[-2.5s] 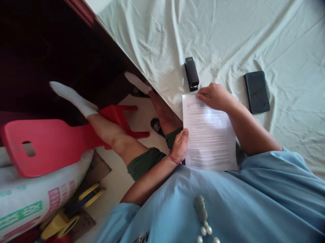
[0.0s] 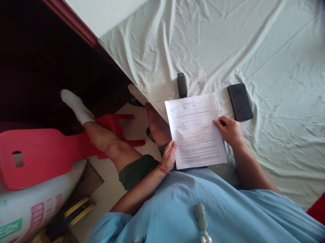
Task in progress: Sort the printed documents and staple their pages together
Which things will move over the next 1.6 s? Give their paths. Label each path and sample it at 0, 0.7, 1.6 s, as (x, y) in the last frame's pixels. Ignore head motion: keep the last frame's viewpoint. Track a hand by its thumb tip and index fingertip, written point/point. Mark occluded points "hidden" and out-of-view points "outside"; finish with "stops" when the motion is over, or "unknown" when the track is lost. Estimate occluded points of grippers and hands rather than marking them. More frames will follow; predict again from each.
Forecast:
left hand: (176, 141)/(181, 140) (183, 143)/(188, 142) (179, 140)/(175, 149)

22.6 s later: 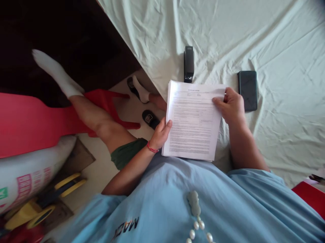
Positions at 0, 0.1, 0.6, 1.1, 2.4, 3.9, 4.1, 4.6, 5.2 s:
stack of white printed documents: (193, 121) (194, 121) (196, 130) (196, 131) (197, 129) (200, 130) (200, 128) (201, 118) (204, 116)
left hand: (172, 120)/(174, 122) (172, 121)/(175, 123) (176, 125)/(183, 126) (175, 126)/(182, 130) (180, 133)/(186, 137) (180, 123)/(179, 133) (179, 121)/(183, 130) (180, 123)/(185, 128) (183, 120)/(188, 127)
right hand: (214, 100)/(215, 97) (213, 100)/(214, 96) (201, 94)/(197, 94) (198, 95)/(194, 96) (182, 108)/(174, 97) (190, 88)/(189, 91) (193, 87)/(196, 95) (194, 79)/(193, 83) (195, 61)/(195, 68)

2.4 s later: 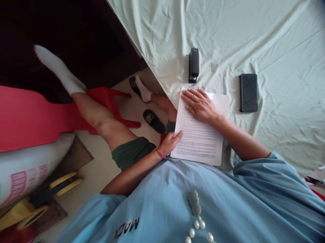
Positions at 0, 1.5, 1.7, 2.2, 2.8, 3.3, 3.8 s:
stack of white printed documents: (200, 128) (202, 129) (202, 127) (203, 118) (207, 115) stops
left hand: (183, 131)/(188, 136) (184, 122)/(182, 132) (183, 120)/(185, 129) (183, 121)/(188, 127) (187, 118)/(190, 126) stops
right hand: (185, 107)/(178, 96) (194, 88)/(192, 92) (197, 88)/(199, 95) (197, 79)/(196, 84) (199, 63)/(198, 69) (182, 60)/(177, 53) (185, 53)/(182, 47)

